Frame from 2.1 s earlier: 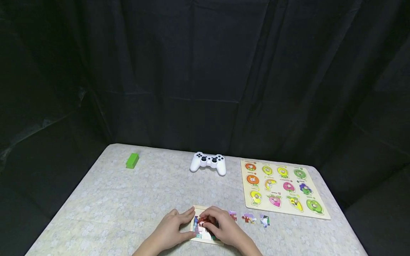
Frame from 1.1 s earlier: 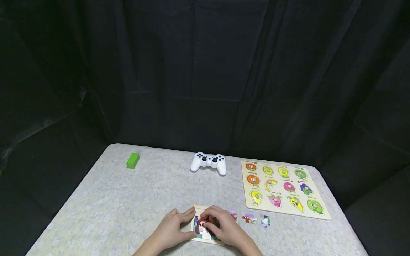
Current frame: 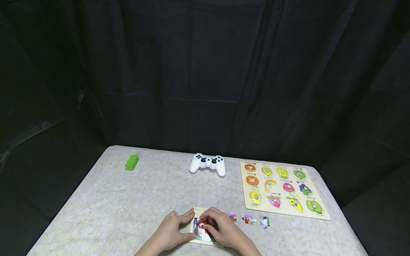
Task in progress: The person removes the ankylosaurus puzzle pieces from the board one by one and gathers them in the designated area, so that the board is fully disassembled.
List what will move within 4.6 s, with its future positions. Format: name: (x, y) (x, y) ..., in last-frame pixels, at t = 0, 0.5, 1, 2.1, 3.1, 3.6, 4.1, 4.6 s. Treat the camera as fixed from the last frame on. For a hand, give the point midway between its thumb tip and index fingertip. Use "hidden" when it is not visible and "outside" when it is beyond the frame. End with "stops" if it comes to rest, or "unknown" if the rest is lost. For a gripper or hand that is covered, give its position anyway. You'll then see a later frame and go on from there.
blue and red dinosaur-head jigsaw piece: (199, 224) (199, 224) (199, 224) (198, 223) (218, 206) (255, 207) (264, 215) (235, 229)
right hand: (208, 218) (207, 218) (207, 217) (207, 215) (227, 202) (261, 203) (270, 210) (243, 223)

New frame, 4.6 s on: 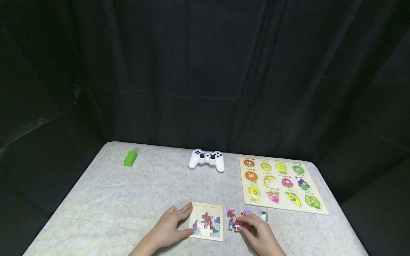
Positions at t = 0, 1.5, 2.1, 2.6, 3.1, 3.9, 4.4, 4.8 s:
right hand: (242, 218) (213, 212) (212, 216) (212, 213) stops

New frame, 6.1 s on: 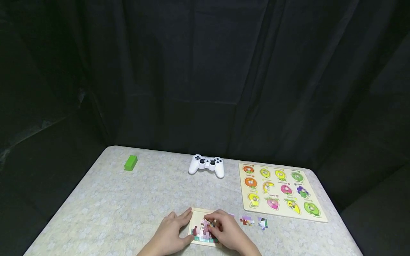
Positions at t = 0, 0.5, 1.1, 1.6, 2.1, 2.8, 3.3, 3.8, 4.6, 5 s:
left hand: (203, 220) (207, 234) (206, 239) (204, 235) (204, 235) (207, 235) (208, 236) (208, 237) (210, 238) (213, 241)

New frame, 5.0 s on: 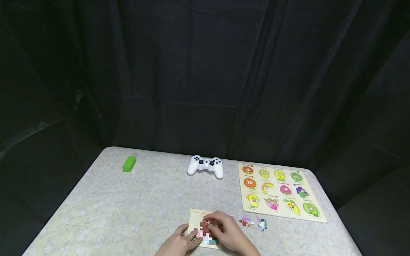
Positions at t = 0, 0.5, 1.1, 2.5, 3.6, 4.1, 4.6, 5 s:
red dinosaur-body jigsaw piece: (204, 226) (204, 226) (204, 226) (205, 224) (207, 222) (206, 223) (230, 209) (249, 217)
left hand: (212, 243) (212, 241) (211, 241) (211, 241) (210, 241) (209, 241) (208, 240) (203, 229)
right hand: (213, 218) (212, 218) (213, 217) (212, 218) (214, 213) (213, 213) (238, 201) (255, 209)

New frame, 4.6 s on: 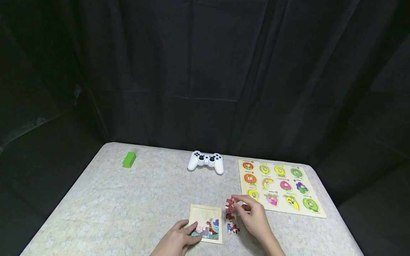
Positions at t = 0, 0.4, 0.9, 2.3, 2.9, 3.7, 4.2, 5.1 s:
red dinosaur-body jigsaw piece: (231, 205) (248, 213) (248, 232) stops
left hand: (208, 235) (203, 224) (202, 225) (202, 222) (207, 218) stops
right hand: (238, 197) (255, 205) (254, 222) (254, 223) (226, 215) (219, 222) stops

